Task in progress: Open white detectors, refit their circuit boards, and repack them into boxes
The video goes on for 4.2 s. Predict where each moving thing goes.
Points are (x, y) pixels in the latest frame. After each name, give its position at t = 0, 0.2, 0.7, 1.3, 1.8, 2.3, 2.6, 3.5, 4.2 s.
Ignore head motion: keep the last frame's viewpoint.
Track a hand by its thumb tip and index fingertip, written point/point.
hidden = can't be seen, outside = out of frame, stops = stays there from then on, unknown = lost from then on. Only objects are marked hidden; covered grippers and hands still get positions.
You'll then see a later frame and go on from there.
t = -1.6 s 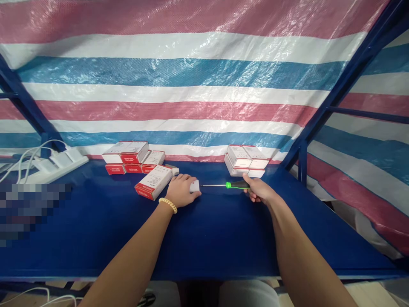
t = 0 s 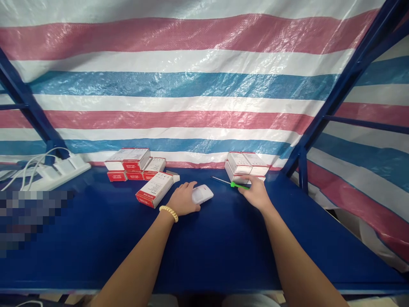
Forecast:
green and black screwdriver: (234, 184) (223, 183) stops
white detector: (202, 194) (211, 201) (214, 198) (233, 179) (235, 189) (244, 186) (239, 185) (220, 181) hidden
red and white carton: (155, 189) (155, 189) (155, 189) (151, 190) (176, 185) (202, 186) (197, 181) (198, 185) (205, 183)
left hand: (197, 207)/(197, 183) (204, 212)/(207, 186) (204, 204)/(204, 186) (179, 178)/(172, 169) (189, 189)/(180, 173) (203, 193)/(194, 172) (197, 191)/(194, 172) (203, 191)/(202, 174) (214, 192)/(196, 175)
right hand: (238, 188)/(239, 177) (221, 200)/(221, 185) (219, 208)/(214, 188) (235, 177)/(229, 174) (235, 178)/(227, 176) (252, 173)/(238, 176) (247, 174)/(238, 172) (221, 182)/(226, 177) (216, 188)/(224, 179)

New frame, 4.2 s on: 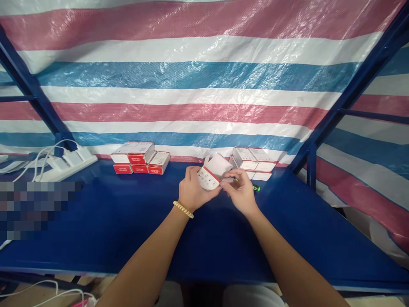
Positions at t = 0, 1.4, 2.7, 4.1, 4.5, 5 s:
red and white carton: (210, 177) (217, 190) (216, 187) (204, 180) (203, 184) (209, 174)
left hand: (219, 186)/(201, 169) (212, 178)/(215, 178) (218, 189)/(214, 176) (206, 189)/(193, 165) (202, 200)/(200, 186) (215, 190)/(212, 182)

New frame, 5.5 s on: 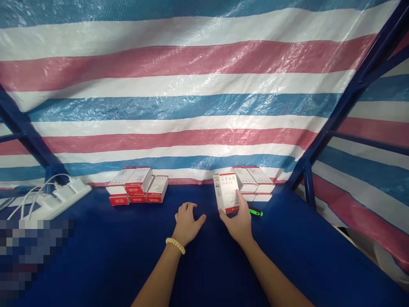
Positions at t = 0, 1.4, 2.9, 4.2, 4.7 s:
green and black screwdriver: (252, 211) (252, 211) (240, 217) (252, 231) (251, 226)
left hand: (204, 214)/(198, 208) (210, 222)/(197, 205) (211, 221)/(195, 202) (204, 204)/(191, 189) (169, 201)/(158, 192)

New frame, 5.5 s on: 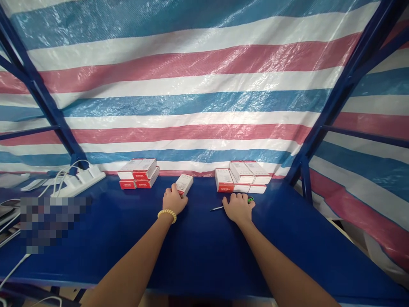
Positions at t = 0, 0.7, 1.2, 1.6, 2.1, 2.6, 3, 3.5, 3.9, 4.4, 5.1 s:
red and white carton: (183, 185) (183, 186) (184, 185) (189, 185) (196, 194) (196, 201) (195, 198) (191, 198) (191, 198) (199, 193) (197, 194)
left hand: (182, 197)/(175, 186) (184, 196)/(175, 187) (185, 198)/(177, 188) (190, 195)/(178, 176) (198, 203)/(202, 187) (197, 211)/(201, 188) (201, 208)/(199, 188) (201, 207)/(201, 191) (203, 208)/(200, 189) (207, 204)/(199, 188) (205, 204)/(202, 191)
right hand: (226, 197)/(231, 199) (227, 197)/(231, 202) (227, 192)/(228, 193) (199, 206)/(197, 192) (197, 204)/(199, 192) (209, 205)/(198, 191) (206, 203)/(201, 192) (200, 204)/(200, 192) (202, 203)/(201, 191) (208, 194)/(207, 186) (201, 194)/(199, 196)

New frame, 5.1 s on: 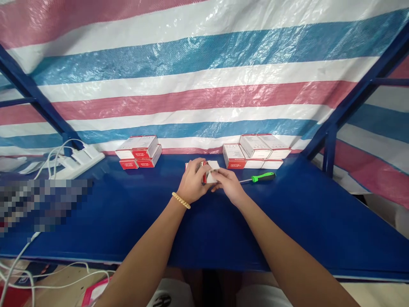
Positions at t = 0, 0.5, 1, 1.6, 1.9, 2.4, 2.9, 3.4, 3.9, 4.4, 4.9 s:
left hand: (214, 181)/(211, 168) (216, 182)/(210, 159) (204, 187)/(200, 155) (208, 180)/(207, 161) (208, 179)/(208, 163) (207, 179)/(209, 162) (198, 176)/(203, 159) (210, 176)/(197, 154) (212, 178)/(207, 159) (213, 180)/(205, 159) (210, 182)/(201, 165)
right hand: (210, 170)/(207, 173) (214, 175)/(208, 172) (206, 181)/(204, 165) (211, 176)/(213, 167) (211, 179)/(210, 166) (213, 179)/(213, 168) (218, 164)/(218, 162) (215, 173)/(215, 158) (217, 169)/(220, 153) (218, 170)/(217, 157) (231, 160)/(232, 152)

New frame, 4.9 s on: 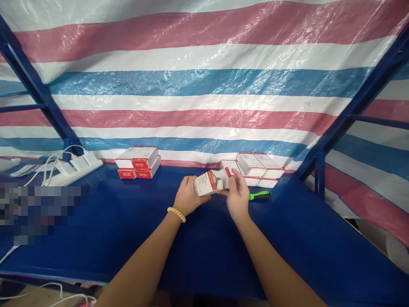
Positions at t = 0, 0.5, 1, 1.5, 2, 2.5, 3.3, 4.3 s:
red and white carton: (207, 183) (202, 182) (201, 178) (200, 177) (197, 178) (190, 172) (200, 179) (192, 181)
left hand: (207, 197)/(200, 179) (195, 187)/(196, 171) (195, 183)/(195, 169) (206, 183)/(188, 162) (200, 178)/(184, 168) (196, 176)/(177, 165) (206, 184)/(192, 168) (189, 174)/(175, 176)
right hand: (229, 177)/(230, 169) (219, 183)/(225, 173) (213, 190)/(212, 173) (213, 182)/(213, 185) (208, 183)/(212, 185) (212, 182)/(206, 184) (209, 182)/(202, 182) (205, 187)/(204, 185)

